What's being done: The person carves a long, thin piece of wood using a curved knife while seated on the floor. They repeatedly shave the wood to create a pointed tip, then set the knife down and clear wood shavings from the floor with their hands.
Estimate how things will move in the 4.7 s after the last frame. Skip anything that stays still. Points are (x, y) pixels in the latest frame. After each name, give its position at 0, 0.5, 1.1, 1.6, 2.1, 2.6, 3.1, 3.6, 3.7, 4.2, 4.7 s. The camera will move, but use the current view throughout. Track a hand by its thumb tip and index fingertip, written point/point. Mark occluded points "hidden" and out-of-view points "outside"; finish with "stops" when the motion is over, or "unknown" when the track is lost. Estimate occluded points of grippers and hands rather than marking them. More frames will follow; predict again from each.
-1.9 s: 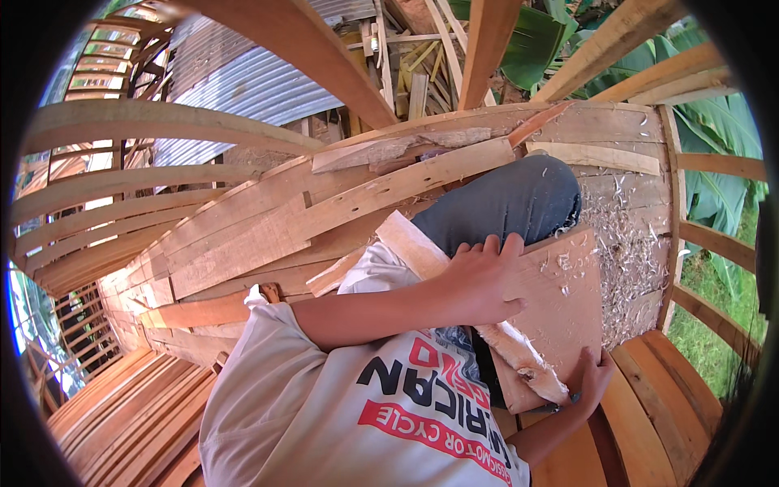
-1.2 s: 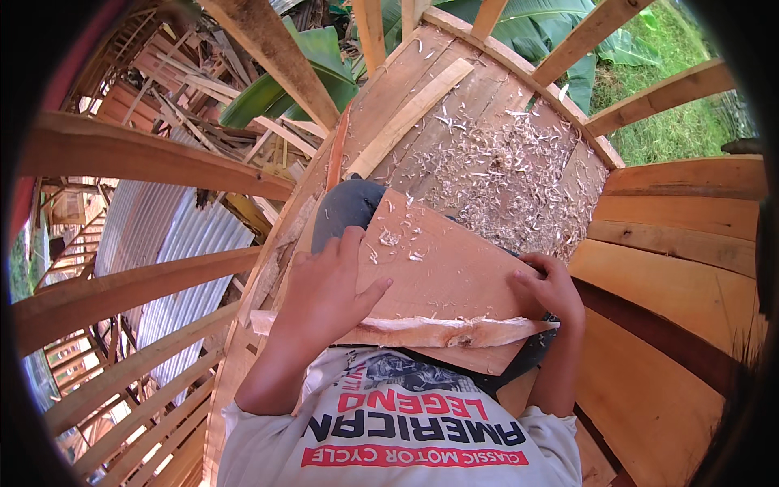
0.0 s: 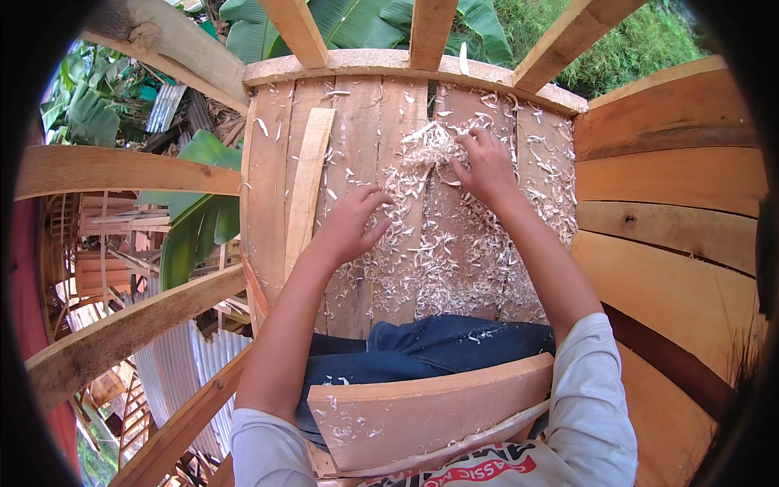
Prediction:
wide flat wooden board: (432, 420) (432, 420) (452, 405) (454, 386) (453, 389) (451, 382) stops
pile of curly wood shavings: (432, 149) (454, 146) (451, 147) (458, 146) (460, 149) (457, 146) (447, 133) (456, 129) (454, 135) (459, 118) (447, 104)
left hand: (388, 221)/(388, 199) (426, 180)/(428, 151) (451, 415)/(421, 378) (459, 387)/(438, 344) (486, 360)/(449, 321) (483, 290)/(460, 272) (423, 146)/(424, 111) (437, 134)/(445, 109) (431, 131)/(438, 107) (423, 165)/(438, 133) (451, 148)/(449, 112)
right hand: (454, 158)/(462, 139) (453, 187)/(467, 151) (472, 201)/(481, 170) (479, 200)/(483, 175) (478, 190)/(483, 172) (470, 143)/(478, 132) (446, 151)/(455, 124) (495, 143)/(517, 119) (491, 148)/(512, 120) (480, 184)/(499, 140) (486, 179)/(500, 140)

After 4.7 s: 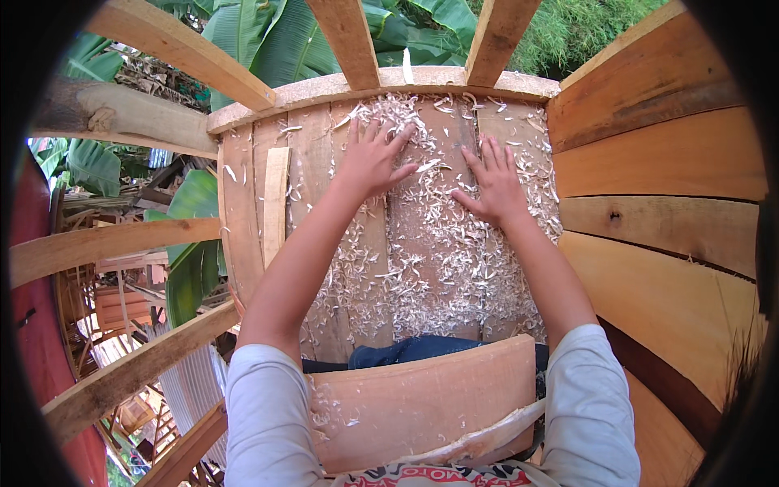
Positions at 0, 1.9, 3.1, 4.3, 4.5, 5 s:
pile of curly wood shavings: (392, 122) (395, 125) (413, 127) (378, 122) stops
left hand: (413, 163)/(407, 125) (407, 137)/(396, 110) (391, 155)/(378, 121) (384, 153)/(380, 133) (383, 152)/(377, 129) (384, 151)/(374, 114)

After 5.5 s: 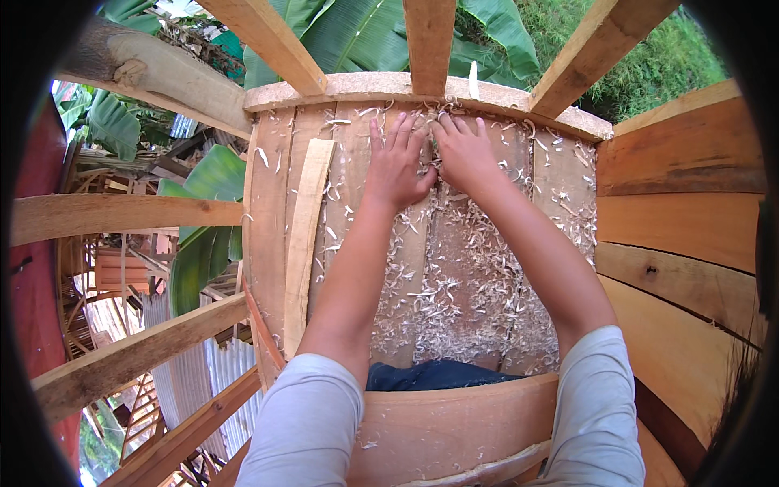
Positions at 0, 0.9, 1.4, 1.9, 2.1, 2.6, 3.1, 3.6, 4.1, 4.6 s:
pile of curly wood shavings: (428, 131) (436, 146) (434, 143) (431, 142) (435, 142) (442, 148) (439, 145) (445, 142) (452, 145) (443, 133)
left hand: (433, 165)/(425, 128) (433, 164)/(435, 132) (432, 163)/(431, 126) (434, 165)/(434, 133) (435, 164)/(434, 130) (434, 167)/(433, 133) (433, 165)/(419, 139) (432, 164)/(433, 146) (441, 147)/(442, 126) (426, 137)/(431, 112)
right hand: (445, 152)/(438, 118) (457, 165)/(442, 143) (461, 154)/(440, 125) (450, 143)/(435, 101) (463, 135)/(448, 93) (460, 143)/(444, 113) (463, 158)/(450, 128) (472, 169)/(458, 123) (476, 192)/(464, 153) (451, 143)/(450, 98)

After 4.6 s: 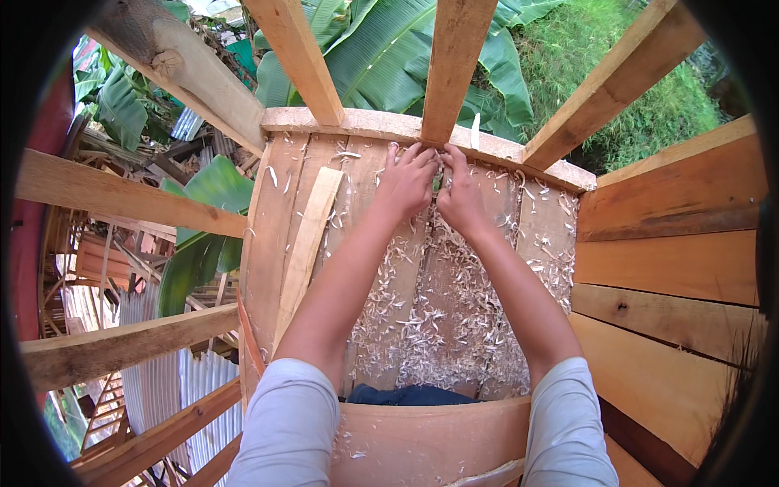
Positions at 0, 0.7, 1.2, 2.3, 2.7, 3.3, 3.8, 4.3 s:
pile of curly wood shavings: (442, 177) (437, 178) (442, 180) (444, 191) (440, 196) (430, 179) (439, 175) (435, 172)
left hand: (426, 179)/(433, 156) (424, 189)/(427, 166) (437, 189)/(435, 177) (428, 192)/(427, 179) (422, 202)/(423, 198) (411, 197)/(405, 176) (420, 199)/(434, 179) (419, 185)/(429, 159)
right hand: (449, 186)/(452, 146) (450, 186)/(450, 148) (451, 197)/(446, 157) (460, 196)/(455, 172) (456, 220)/(451, 215) (457, 195)/(455, 164) (454, 192)/(452, 160) (450, 197)/(442, 161)

